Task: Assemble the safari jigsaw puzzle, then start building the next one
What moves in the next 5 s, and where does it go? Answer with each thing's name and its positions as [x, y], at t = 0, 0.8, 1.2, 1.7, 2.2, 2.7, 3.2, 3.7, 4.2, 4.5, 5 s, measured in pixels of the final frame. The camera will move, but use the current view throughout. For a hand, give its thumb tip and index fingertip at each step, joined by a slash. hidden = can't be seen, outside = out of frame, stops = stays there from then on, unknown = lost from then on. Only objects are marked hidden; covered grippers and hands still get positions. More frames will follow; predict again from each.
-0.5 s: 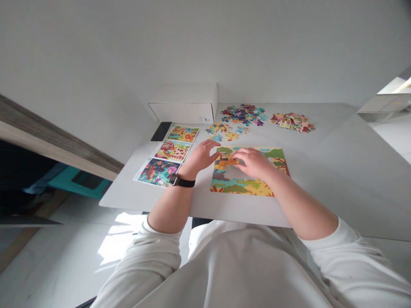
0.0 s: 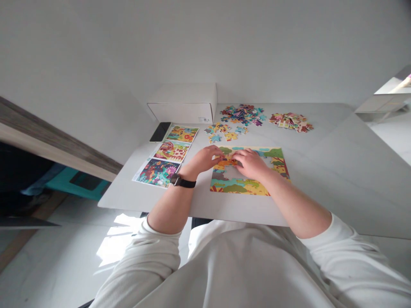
yellow puzzle piece: [231, 136] [231, 136] [231, 136] [231, 136] [231, 136] [231, 136] [231, 136] [231, 136] [229, 134] [241, 143] [253, 161]
left hand: [222, 158]/[226, 158] [223, 161]/[225, 161] [225, 158]/[227, 156] [228, 163]/[229, 157] [228, 164]/[229, 157] [226, 154]/[227, 149] [220, 135]/[219, 126] [228, 142]/[233, 128] [230, 136]/[229, 131] [242, 140]/[238, 139] [256, 160]/[249, 158]
right hand: [235, 165]/[230, 160] [238, 163]/[231, 159] [254, 154]/[249, 151] [279, 158]/[274, 153] [275, 163]/[270, 156] [274, 158]/[271, 154] [275, 156]/[272, 153] [277, 155]/[273, 152] [277, 154]/[273, 152] [276, 153]/[271, 149] [257, 160]/[256, 157]

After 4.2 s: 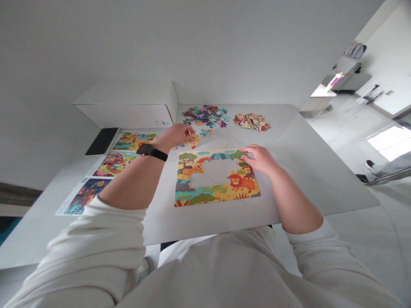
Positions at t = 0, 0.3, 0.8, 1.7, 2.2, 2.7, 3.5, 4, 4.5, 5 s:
yellow puzzle piece: [193, 139] [204, 149] [218, 168] [221, 170] [223, 176] [224, 178] [225, 179] [221, 177] stops
left hand: [194, 141]/[194, 135] [204, 146]/[201, 144] [220, 167]/[215, 164] [216, 171]/[211, 175] [214, 176]/[214, 177] [219, 184]/[222, 182] [219, 185]/[223, 186] [212, 172]/[217, 167] [176, 152]/[177, 147] [172, 155]/[169, 145]
right hand: [242, 156]/[238, 154] [240, 155]/[236, 151] [223, 166]/[221, 162] [225, 166]/[224, 165] [227, 171]/[227, 172] [228, 171]/[225, 172] [229, 173]/[226, 172] stops

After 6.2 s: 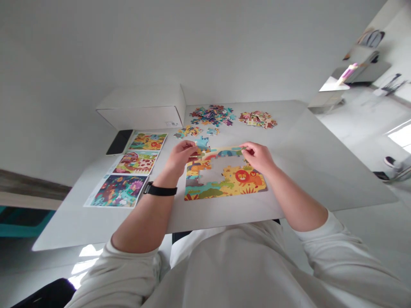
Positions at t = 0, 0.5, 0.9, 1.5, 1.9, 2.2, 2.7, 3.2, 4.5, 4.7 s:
blue puzzle piece with yellow edge: [202, 143] [225, 154] [233, 151] [246, 141] [245, 143] [243, 145] [231, 157] [229, 160] stops
left hand: [200, 147]/[194, 147] [222, 159]/[215, 159] [221, 157]/[217, 159] [214, 152]/[210, 153] [214, 153]/[211, 153] [214, 154]/[211, 153] [217, 154]/[214, 154] [220, 160]/[221, 158] [224, 177]/[227, 169] [224, 177]/[227, 169]
right hand: [242, 152]/[238, 149] [232, 158]/[230, 151] [236, 155]/[235, 146] [250, 145]/[247, 135] [248, 146]/[245, 136] [247, 148]/[245, 138] [235, 158]/[233, 158] [231, 166]/[227, 162] [234, 164]/[230, 167] [234, 164]/[230, 167]

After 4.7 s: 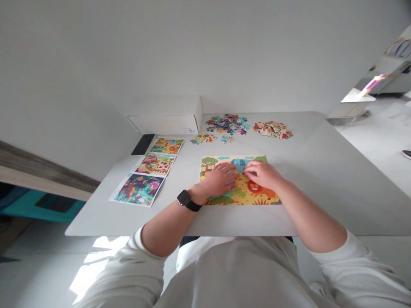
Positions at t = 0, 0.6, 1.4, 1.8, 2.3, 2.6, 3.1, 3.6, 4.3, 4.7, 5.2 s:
pale blue and yellow puzzle piece: [227, 139] [227, 139] [227, 139] [227, 139] [227, 139] [227, 139] [227, 141] [225, 141] [230, 153] [232, 156] [234, 160]
left hand: [236, 185]/[239, 177] [236, 185]/[239, 177] [197, 145]/[198, 138] [199, 144]/[200, 135] [222, 141]/[225, 132] [223, 142]/[228, 133] [222, 146]/[222, 139] [221, 145]/[220, 140] [230, 158]/[222, 160] [231, 163]/[225, 165] [233, 165]/[226, 167]
right hand: [247, 173]/[243, 175] [246, 175]/[242, 178] [258, 159]/[253, 158] [258, 159]/[254, 159] [259, 158]/[255, 158] [262, 156]/[257, 158] [260, 157]/[256, 158] [260, 157]/[255, 159] [256, 159]/[252, 157] [258, 159]/[254, 152] [258, 159]/[254, 152]

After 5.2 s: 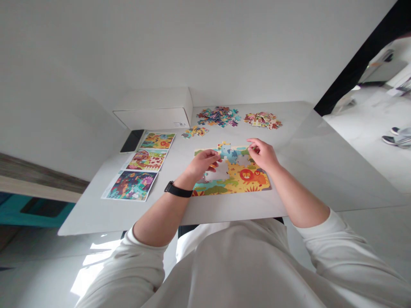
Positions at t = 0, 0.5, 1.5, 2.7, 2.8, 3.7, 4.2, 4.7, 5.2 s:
pale blue and yellow puzzle piece: [225, 150] [225, 150] [226, 151] [235, 153] [235, 153] [231, 156] [251, 149] [244, 158] [243, 158]
left hand: [224, 156]/[218, 158] [224, 156]/[219, 159] [225, 158]/[219, 160] [230, 159]/[226, 160] [230, 161]/[227, 162] [227, 159]/[222, 163] [224, 157]/[222, 156] [225, 158]/[223, 157] [226, 159]/[225, 158]
right hand: [249, 149]/[245, 142] [248, 149]/[245, 142] [245, 152]/[244, 143] [240, 152]/[240, 147] [240, 152]/[239, 147] [240, 162]/[230, 152] [257, 154]/[251, 145] [249, 163]/[244, 161] [249, 163]/[242, 161]

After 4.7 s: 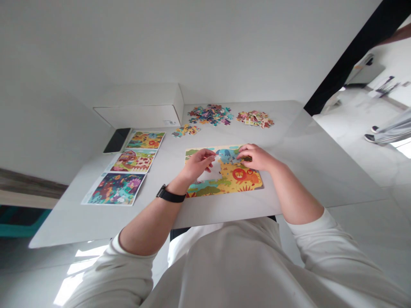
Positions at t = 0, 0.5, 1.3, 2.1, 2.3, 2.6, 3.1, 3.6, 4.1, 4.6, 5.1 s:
left hand: [217, 158]/[216, 157] [218, 159]/[217, 158] [217, 159]/[217, 158] [217, 159]/[216, 158] [217, 159]/[216, 158] [216, 159]/[216, 158] [216, 158]/[216, 157] [190, 141]/[189, 138] [179, 137]/[170, 134] [173, 138]/[167, 133] [177, 134]/[174, 133]
right hand: [242, 162]/[236, 160] [241, 163]/[235, 161] [249, 153]/[239, 154] [247, 158]/[236, 161] [247, 157]/[236, 160] [247, 158]/[237, 161] [247, 158]/[237, 161] [245, 156]/[237, 160] [243, 155]/[236, 159] stops

